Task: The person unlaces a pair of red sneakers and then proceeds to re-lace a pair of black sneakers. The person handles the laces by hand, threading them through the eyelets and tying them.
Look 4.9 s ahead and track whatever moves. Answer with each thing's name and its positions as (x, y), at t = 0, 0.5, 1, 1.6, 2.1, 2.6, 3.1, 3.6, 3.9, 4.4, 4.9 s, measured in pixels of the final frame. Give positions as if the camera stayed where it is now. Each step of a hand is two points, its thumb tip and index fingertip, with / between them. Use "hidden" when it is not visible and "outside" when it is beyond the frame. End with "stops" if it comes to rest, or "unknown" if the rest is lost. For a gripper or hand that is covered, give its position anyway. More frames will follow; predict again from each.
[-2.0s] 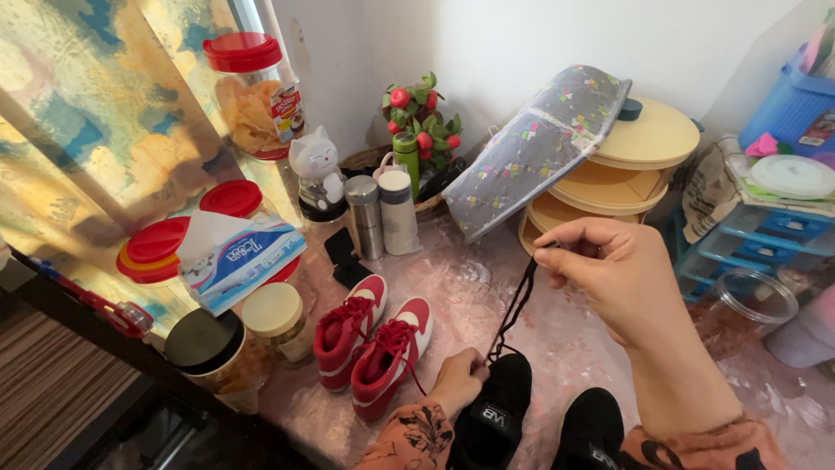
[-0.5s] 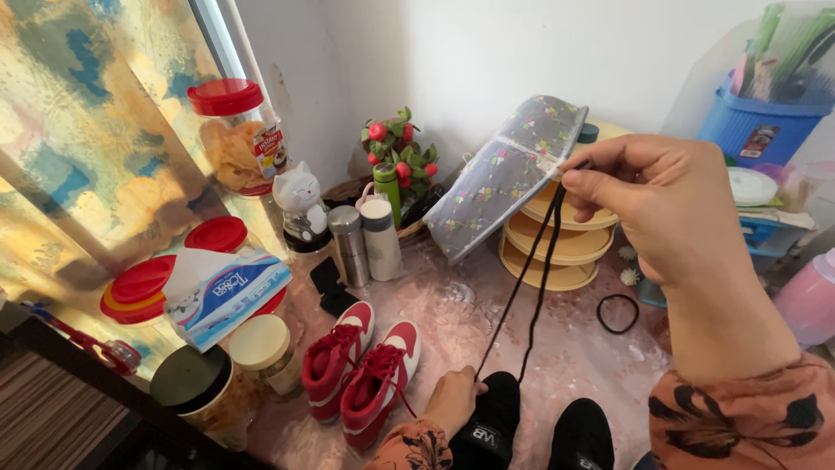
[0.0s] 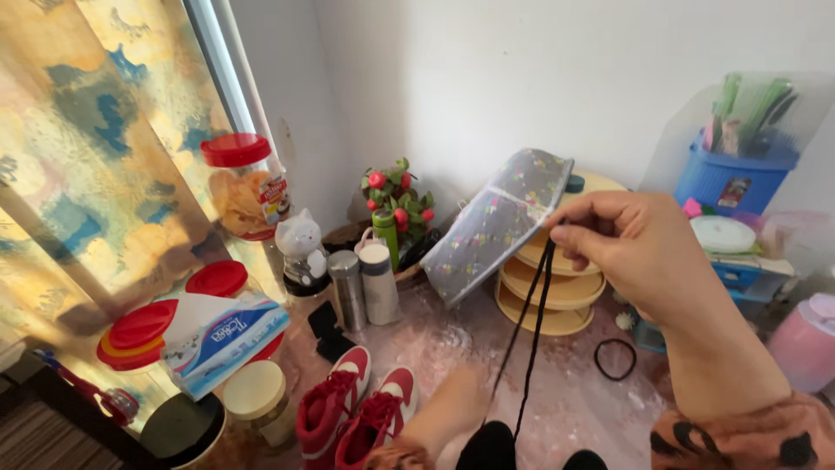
black shoelace: (535, 313) (544, 315) (539, 322) (544, 312) (529, 325) outside (431, 401) (423, 401) (420, 399) (421, 396) (446, 426)
black sneaker: (488, 449) (488, 449) (488, 449) (489, 466) outside outside (471, 468) (465, 468) (462, 466) (456, 456) (463, 439)
left hand: (492, 393)/(488, 379) (554, 240)/(555, 241) (555, 244)/(556, 248) (476, 451)/(473, 448) (507, 394)/(497, 371) (452, 407)/(444, 409) (467, 451)/(464, 452) (464, 455)/(465, 459) (464, 455)/(464, 457) (462, 458)/(462, 453) (429, 397)/(424, 397)
right hand: (555, 235)/(547, 228) (573, 232)/(572, 209) (570, 237)/(561, 224) (575, 225)/(568, 224) (553, 236)/(548, 238) (526, 401)/(521, 399) (525, 388)/(511, 370) (484, 465)/(483, 462) (479, 459)/(483, 458) (472, 444)/(474, 436) outside/(453, 461)

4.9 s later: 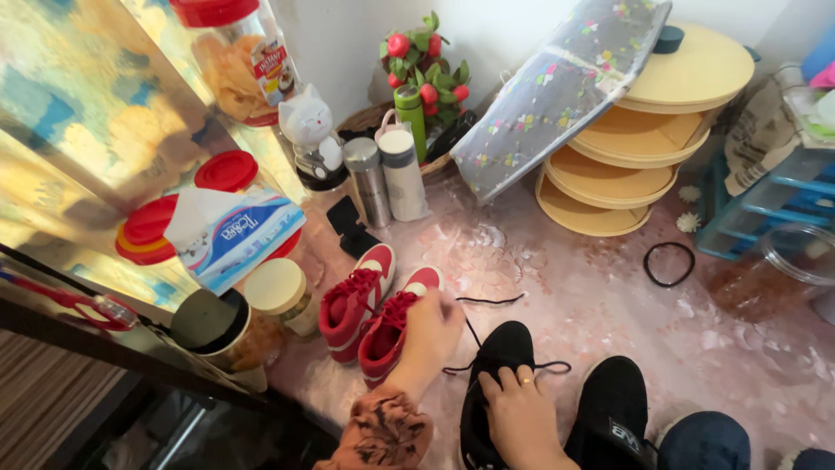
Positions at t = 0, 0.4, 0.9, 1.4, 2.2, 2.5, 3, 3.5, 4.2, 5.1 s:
black shoelace: (472, 334) (454, 325) (411, 349) (462, 382) (446, 364) (440, 357) stops
black sneaker: (498, 389) (504, 404) (500, 414) (499, 397) (496, 395) (497, 399) (501, 409) stops
left hand: (455, 305)/(449, 305) (398, 226)/(400, 221) (275, 246)/(280, 234) (478, 335)/(475, 337) (515, 300)/(516, 299) (504, 366)/(503, 368) (514, 368)/(514, 367) (512, 358)/(510, 359) (518, 363)/(512, 362) (516, 370)/(522, 352)
right hand: (488, 405)/(479, 367) (498, 406)/(488, 383) (506, 420)/(496, 354) (517, 375)/(525, 361) (528, 383)/(522, 380) (529, 379)/(525, 378) (541, 380)/(530, 368) (527, 367)/(531, 366) (534, 368)/(529, 365) (537, 367)/(531, 368)

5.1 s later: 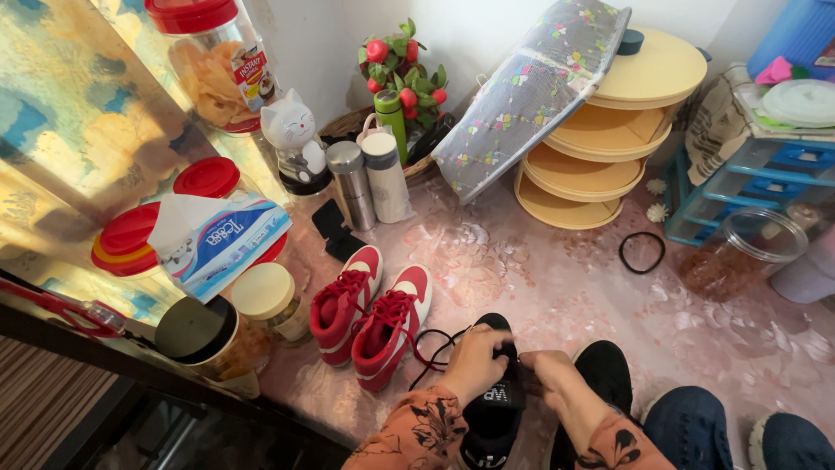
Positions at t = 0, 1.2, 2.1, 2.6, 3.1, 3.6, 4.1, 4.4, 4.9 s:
black shoelace: (432, 349) (529, 338) (563, 315) (564, 293) (572, 312) (566, 333) (534, 366) (483, 354) (461, 345)
left hand: (505, 359)/(510, 341) (517, 358)/(517, 350) (521, 272)/(519, 259) (456, 360)/(450, 368) (466, 252)/(467, 259) (470, 223)/(471, 225) (463, 332)/(462, 328) (485, 367)/(464, 367) (458, 356)/(459, 358)
right hand: (524, 356)/(518, 358) (541, 294)/(538, 299) (589, 199)/(571, 195) (648, 172)/(623, 166) (644, 192)/(620, 188) (658, 169)/(640, 169) (528, 316)/(518, 310) (493, 352)/(488, 345) (487, 364)/(485, 360)

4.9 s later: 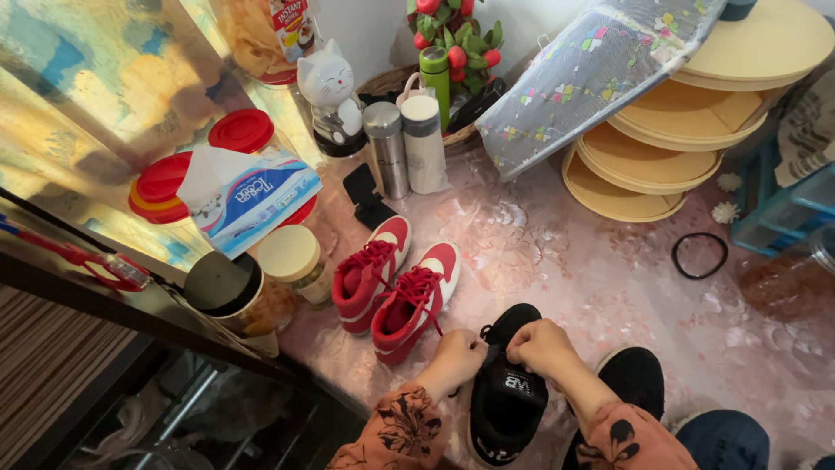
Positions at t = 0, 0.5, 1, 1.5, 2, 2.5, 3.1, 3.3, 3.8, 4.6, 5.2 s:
black shoelace: (488, 334) (486, 337) (487, 337) (479, 338) (497, 332) (520, 331) (482, 315) (491, 311) (461, 334) stops
black sneaker: (509, 385) (508, 386) (510, 387) (510, 382) (518, 400) (518, 400) (518, 400) (518, 400) (511, 392) stops
left hand: (484, 345)/(484, 347) (487, 349)/(487, 353) (488, 352)/(488, 351) (476, 321)/(469, 321) (484, 212)/(473, 212) (477, 310)/(458, 311) (500, 237)/(490, 239) (509, 201)/(512, 201) (518, 339)/(527, 339) (513, 352)/(518, 350) (533, 359)/(530, 357)
right hand: (513, 358)/(511, 354) (510, 353)/(509, 354) (503, 354)/(506, 339) (503, 360)/(505, 351) (500, 299)/(494, 280) (523, 268)/(523, 266) (520, 374)/(500, 352) (541, 327)/(538, 322) (545, 360)/(542, 360) (554, 365)/(548, 361) (555, 365)/(546, 362)

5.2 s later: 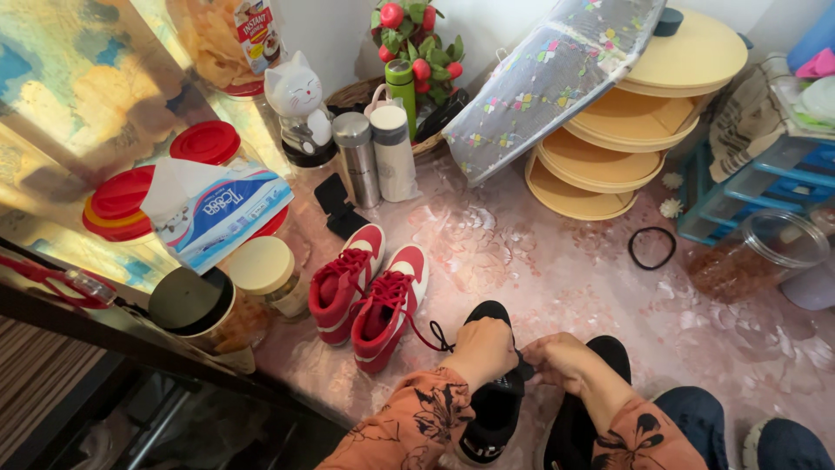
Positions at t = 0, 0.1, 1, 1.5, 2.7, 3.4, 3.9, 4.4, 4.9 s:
black shoelace: (437, 334) (437, 334) (440, 336) (554, 331) (576, 337) (521, 378) (466, 361) (441, 389) (445, 339)
left hand: (508, 354)/(504, 352) (509, 354)/(506, 351) (522, 354)/(516, 349) (496, 297)/(492, 297) (613, 259)/(610, 240) (463, 348)/(464, 350) (457, 348)/(462, 351) (459, 353)/(463, 345) (420, 308)/(419, 309)
right hand: (529, 358)/(520, 356) (528, 358)/(519, 357) (531, 346)/(526, 350) (623, 265)/(617, 269) (666, 195)/(659, 190) (481, 335)/(478, 333) (480, 355)/(481, 351) (470, 351)/(473, 345) (458, 377)/(471, 372)

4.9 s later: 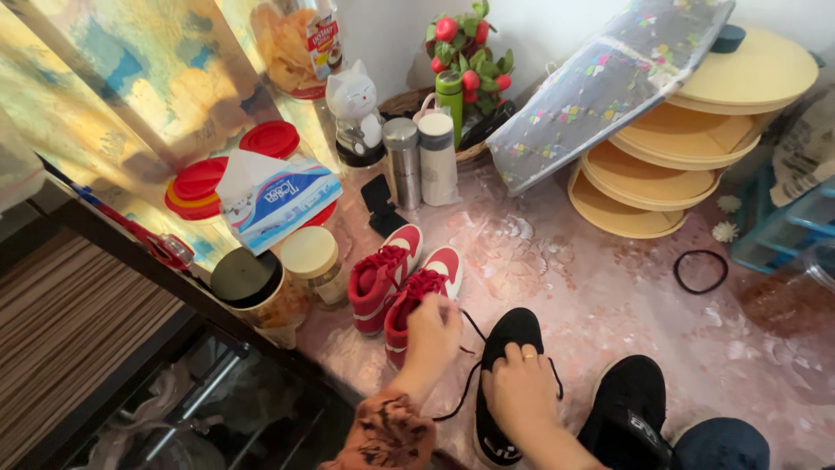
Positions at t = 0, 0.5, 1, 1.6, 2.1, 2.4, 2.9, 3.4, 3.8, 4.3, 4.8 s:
black shoelace: (475, 337) (456, 310) (460, 390) (476, 370) (459, 351) (450, 342) (449, 343) stops
black sneaker: (511, 381) (511, 390) (507, 395) (522, 382) stops
left hand: (453, 304)/(452, 306) (403, 230)/(406, 225) (471, 376)/(479, 381) (499, 278)/(492, 265) (541, 272)/(543, 246) (529, 340)/(530, 338) (543, 352)/(539, 346) (543, 353)/(536, 350) (541, 361)/(532, 355) (541, 349)/(530, 347) (549, 399)/(539, 354)
right hand: (485, 375)/(498, 371) (482, 385)/(503, 368) (522, 388)/(507, 357) (547, 370)/(535, 338) (552, 353)/(547, 354) (559, 358)/(554, 356) (557, 360)/(554, 358) (559, 356)/(554, 355) (556, 352)/(547, 351) stops

